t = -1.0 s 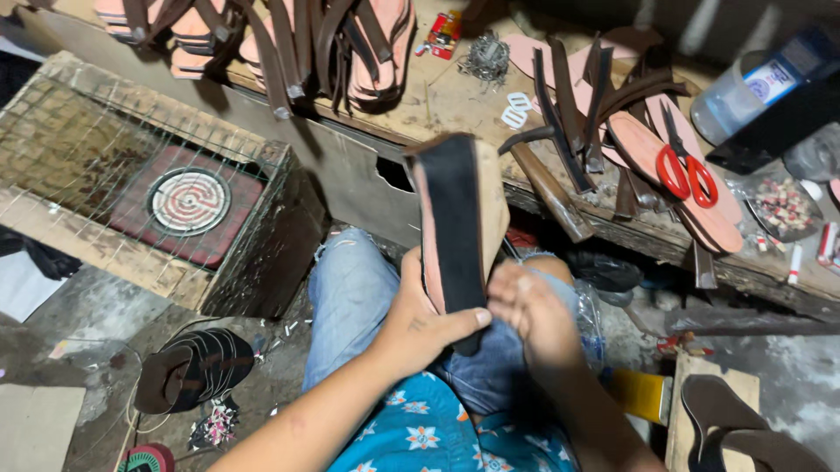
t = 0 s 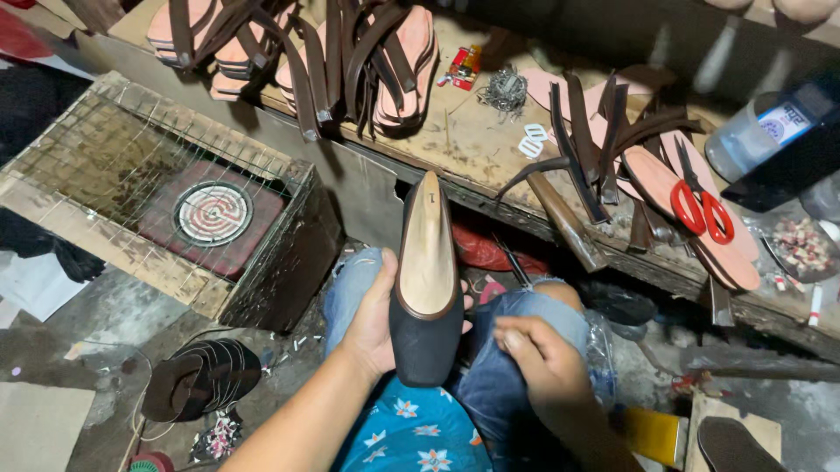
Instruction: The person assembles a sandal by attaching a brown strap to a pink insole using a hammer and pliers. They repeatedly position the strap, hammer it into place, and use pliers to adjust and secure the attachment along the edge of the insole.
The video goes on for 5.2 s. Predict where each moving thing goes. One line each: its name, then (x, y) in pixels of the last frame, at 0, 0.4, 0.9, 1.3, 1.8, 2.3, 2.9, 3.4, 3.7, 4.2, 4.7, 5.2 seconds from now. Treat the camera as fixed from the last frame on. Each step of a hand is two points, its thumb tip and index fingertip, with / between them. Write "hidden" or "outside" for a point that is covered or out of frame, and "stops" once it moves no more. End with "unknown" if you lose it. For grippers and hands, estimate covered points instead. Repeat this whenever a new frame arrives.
black shoe on wooden last: (427, 278) (409, 258) (402, 230) (414, 285) (430, 336) (381, 336) (392, 339) (405, 346) (417, 354) (418, 360) (415, 361) (393, 336)
metal pincer pliers: hidden hidden hidden hidden hidden hidden hidden hidden (444, 408) (467, 406) (460, 395) (484, 333)
left hand: (383, 250)/(452, 267) (369, 237)/(428, 240) (366, 215)/(426, 215) (387, 277)/(442, 273) (401, 284)/(453, 293) (329, 235)/(384, 253) (360, 229)/(385, 253) (392, 246)/(402, 262) (434, 261)/(431, 285) (437, 272)/(431, 295) (431, 272)/(432, 294) (366, 236)/(387, 250)
right hand: (513, 339)/(499, 329) (557, 425)/(562, 418) (545, 434)/(557, 422) (540, 434)/(542, 410) (426, 428)/(412, 390) (422, 431)/(416, 388) (488, 420)/(493, 385) (562, 425)/(560, 399) (465, 401)/(418, 380) (490, 374)/(424, 391) (457, 379)/(431, 394) (476, 315)/(455, 326)

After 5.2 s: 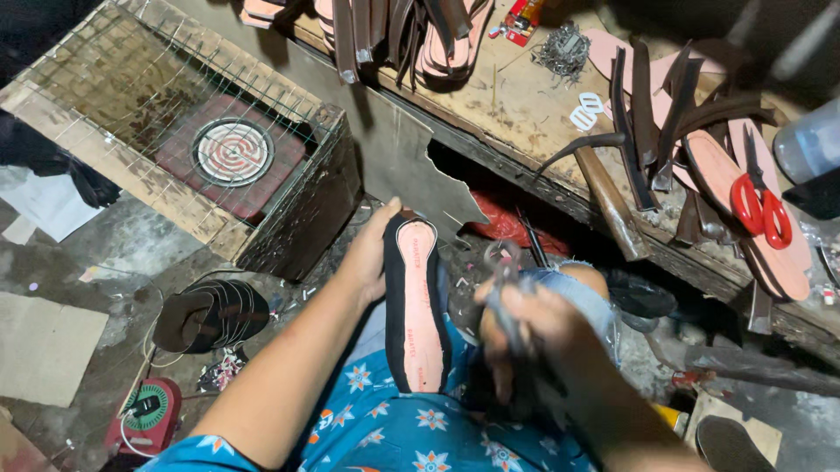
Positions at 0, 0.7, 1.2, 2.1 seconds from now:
black shoe on wooden last: (415, 302) (409, 287) (431, 298) (440, 306)
metal pincer pliers: (516, 312) (494, 236) (494, 305) hidden
left hand: (398, 194)/(417, 212) (400, 231)/(413, 201) (409, 250)/(444, 245) (408, 244)/(423, 218)
right hand: (512, 292)/(484, 300) (479, 217)/(474, 213) (466, 314)/(466, 298) (429, 284)/(436, 214)

